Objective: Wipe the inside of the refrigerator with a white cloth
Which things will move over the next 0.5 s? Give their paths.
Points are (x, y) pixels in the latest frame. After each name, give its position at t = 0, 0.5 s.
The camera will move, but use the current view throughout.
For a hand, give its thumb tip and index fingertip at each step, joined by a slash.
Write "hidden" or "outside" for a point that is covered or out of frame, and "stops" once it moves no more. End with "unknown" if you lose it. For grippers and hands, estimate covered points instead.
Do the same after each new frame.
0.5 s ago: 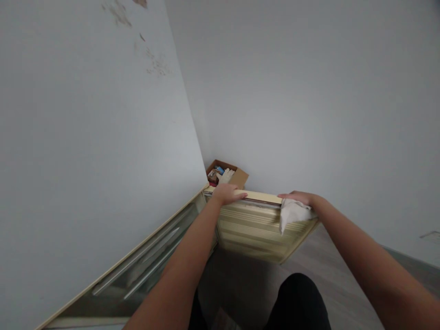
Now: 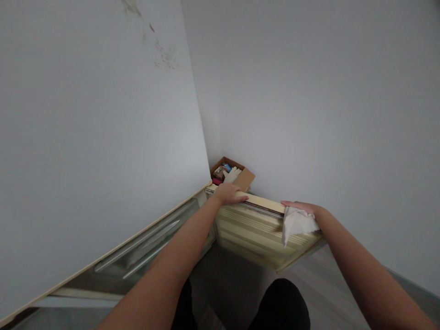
white cloth: (297, 223) (293, 205)
cream refrigerator door: (263, 231) (260, 219)
right hand: (282, 201)/(282, 215) (278, 192)/(280, 201)

